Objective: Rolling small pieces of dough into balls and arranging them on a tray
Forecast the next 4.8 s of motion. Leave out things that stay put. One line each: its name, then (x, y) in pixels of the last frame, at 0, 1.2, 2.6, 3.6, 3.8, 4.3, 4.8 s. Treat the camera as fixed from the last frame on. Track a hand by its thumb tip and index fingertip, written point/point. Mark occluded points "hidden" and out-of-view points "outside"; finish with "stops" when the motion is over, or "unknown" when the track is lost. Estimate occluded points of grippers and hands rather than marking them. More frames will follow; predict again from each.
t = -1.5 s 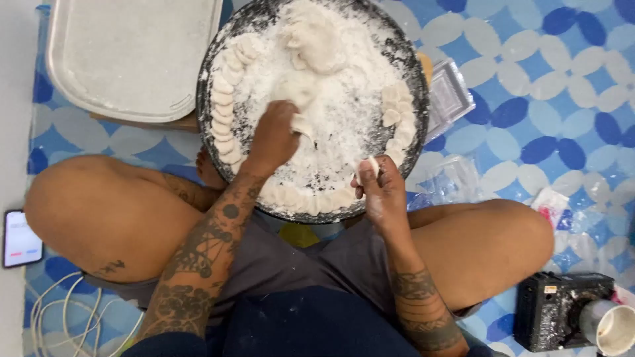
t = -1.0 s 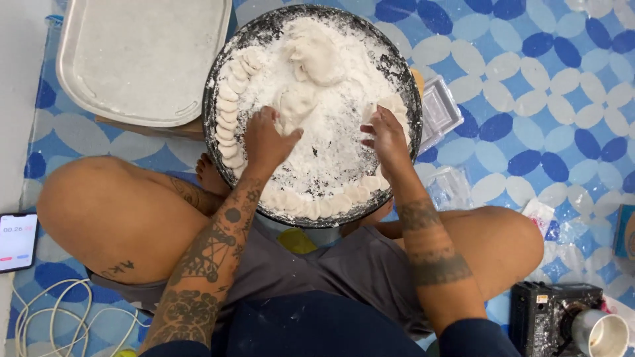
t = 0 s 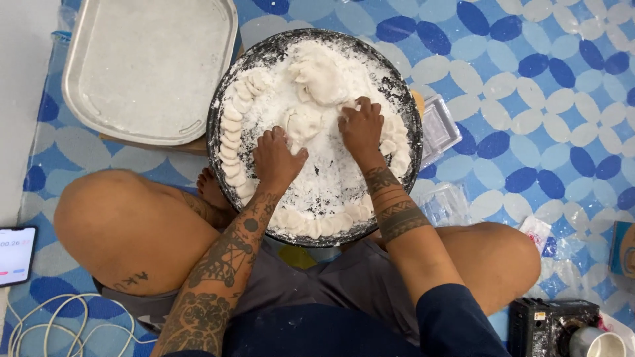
smaller lump of white dough: (304, 124) (328, 128) (371, 109) (371, 101) (336, 112) (327, 125) (292, 123)
left hand: (305, 152)/(285, 140) (309, 146)/(312, 121) (370, 99)/(367, 97) (368, 99)/(359, 90) (326, 101)/(325, 105) (334, 137)/(317, 117) (281, 139)/(265, 117)
right hand: (342, 120)/(344, 112) (350, 141)/(349, 130) (370, 131)/(378, 112) (396, 107)/(406, 87) (376, 122)/(379, 104) (348, 118)/(353, 97) (330, 134)/(332, 130)

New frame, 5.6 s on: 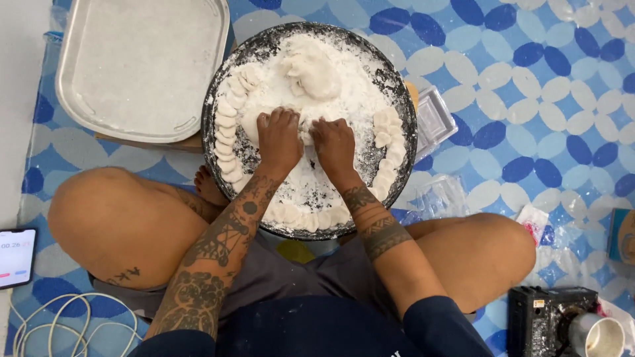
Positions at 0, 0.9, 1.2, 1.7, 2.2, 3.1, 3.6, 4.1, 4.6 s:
smaller lump of white dough: (260, 121) (264, 122) (266, 120) (263, 119) (268, 116) (277, 114) (271, 116) (265, 116) (278, 113)
left hand: (299, 141)/(297, 118) (307, 129)/(309, 110) (310, 129)/(312, 116) (301, 113)/(306, 100) (314, 124)/(317, 111) (327, 117)/(334, 115) (311, 122)/(322, 113) (308, 121)/(311, 107) (324, 115)/(330, 106)
right hand: (312, 129)/(314, 124) (349, 116)/(335, 110) (348, 111)/(330, 107) (374, 118)/(345, 115) (378, 111)/(345, 113) (386, 103)/(347, 103) (383, 108)/(338, 107) (340, 122)/(335, 114) (335, 114)/(337, 109)

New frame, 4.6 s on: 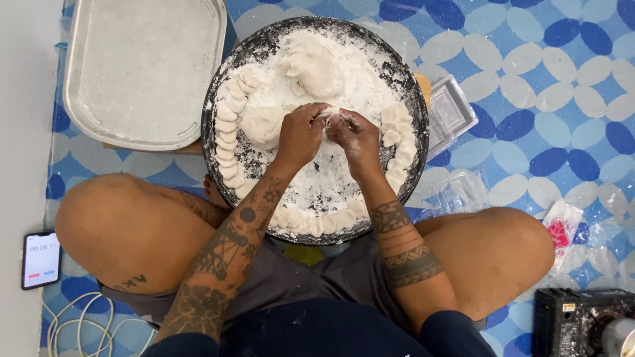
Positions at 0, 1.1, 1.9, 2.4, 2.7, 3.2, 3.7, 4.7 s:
small shaped dough piece: (329, 114) (335, 129) (334, 132) (342, 131) (336, 135) (344, 126) (337, 134) (330, 128)
left hand: (322, 118)/(328, 108) (336, 136)/(331, 123) (326, 132)/(329, 119) (333, 137)/(340, 127) (332, 143)/(327, 130) (338, 138)/(338, 126) (335, 142)/(330, 137) (330, 135)/(327, 125)
right hand: (332, 118)/(334, 111) (349, 133)/(346, 129) (347, 137)/(343, 133) (357, 128)/(354, 121) (333, 138)/(336, 128) (351, 127)/(351, 116) (344, 132)/(342, 123) (342, 133)/(334, 131)

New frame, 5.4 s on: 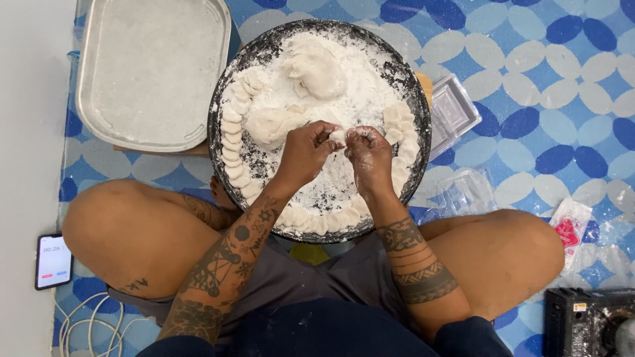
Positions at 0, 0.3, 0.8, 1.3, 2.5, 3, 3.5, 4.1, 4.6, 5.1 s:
small shaped dough piece: (338, 137) (330, 139) (329, 127) (328, 139) (339, 155) (329, 147) (327, 155) (330, 147) (339, 159) (337, 159)
left hand: (334, 141)/(338, 126) (328, 149)/(326, 140) (315, 141)/(326, 121) (314, 138)/(327, 129) (337, 164)/(337, 142) (330, 155)/(325, 138) (326, 163)/(319, 151) (324, 151)/(323, 147) (332, 167)/(338, 148) (332, 165)/(335, 153)
right hand: (348, 132)/(352, 133) (343, 139)/(339, 135) (327, 141)/(338, 123) (335, 151)/(329, 141) (348, 164)/(340, 147) (335, 154)/(338, 141) (320, 159)/(325, 149) (332, 153)/(344, 139) (346, 158)/(350, 146) (349, 150)/(352, 144)

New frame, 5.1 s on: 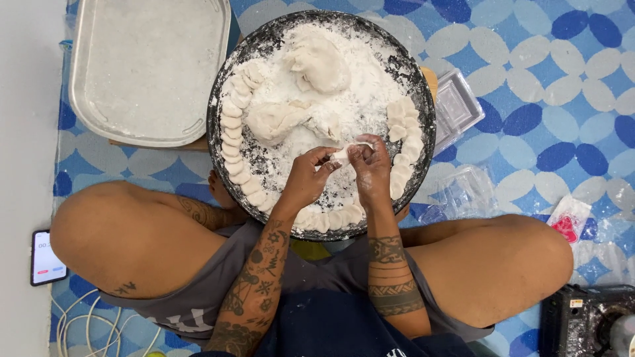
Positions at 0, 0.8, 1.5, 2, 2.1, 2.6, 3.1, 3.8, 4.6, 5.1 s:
small shaped dough piece: (341, 156) (326, 146) (335, 151) (336, 148) (335, 148) (335, 147) (345, 151) (334, 147) (334, 151) (338, 153)
left hand: (337, 162)/(340, 150) (331, 153)/(325, 144) (340, 160)/(336, 149) (333, 158)/(328, 146) (328, 161)/(325, 150) (329, 156)/(325, 143) (342, 160)/(338, 150) (328, 157)/(328, 140) (327, 155)/(327, 147) (330, 160)/(331, 149)
right hand: (354, 146)/(357, 140) (342, 148)/(343, 145) (339, 149)/(341, 143) (341, 147)/(348, 142) (341, 146)/(348, 140) (343, 148)/(344, 143) (356, 145)/(353, 141) (339, 151)/(333, 147) (336, 152)/(339, 142) (344, 148)/(343, 141)

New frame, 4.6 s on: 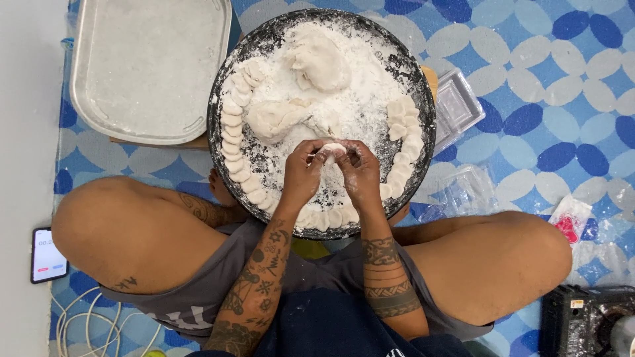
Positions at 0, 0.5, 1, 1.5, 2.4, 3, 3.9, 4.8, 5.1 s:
small shaped dough piece: (333, 149) (338, 151) (337, 147) (336, 147) (338, 148) (341, 152) (396, 140) stops
left hand: (327, 153)/(326, 145) (329, 158)/(330, 147) (334, 162)/(328, 142) (330, 155)/(333, 140) (333, 156)/(335, 144) (340, 163)/(331, 137) (320, 151)/(310, 133) (312, 146)/(325, 139) (309, 146)/(325, 139)
right hand: (335, 150)/(338, 140) (344, 146)/(342, 140) (343, 150)/(343, 148) (341, 149)/(342, 142) (343, 146)/(340, 145) (353, 145)/(352, 137) (380, 148)/(400, 137) (324, 153)/(325, 147) (333, 168)/(332, 173)

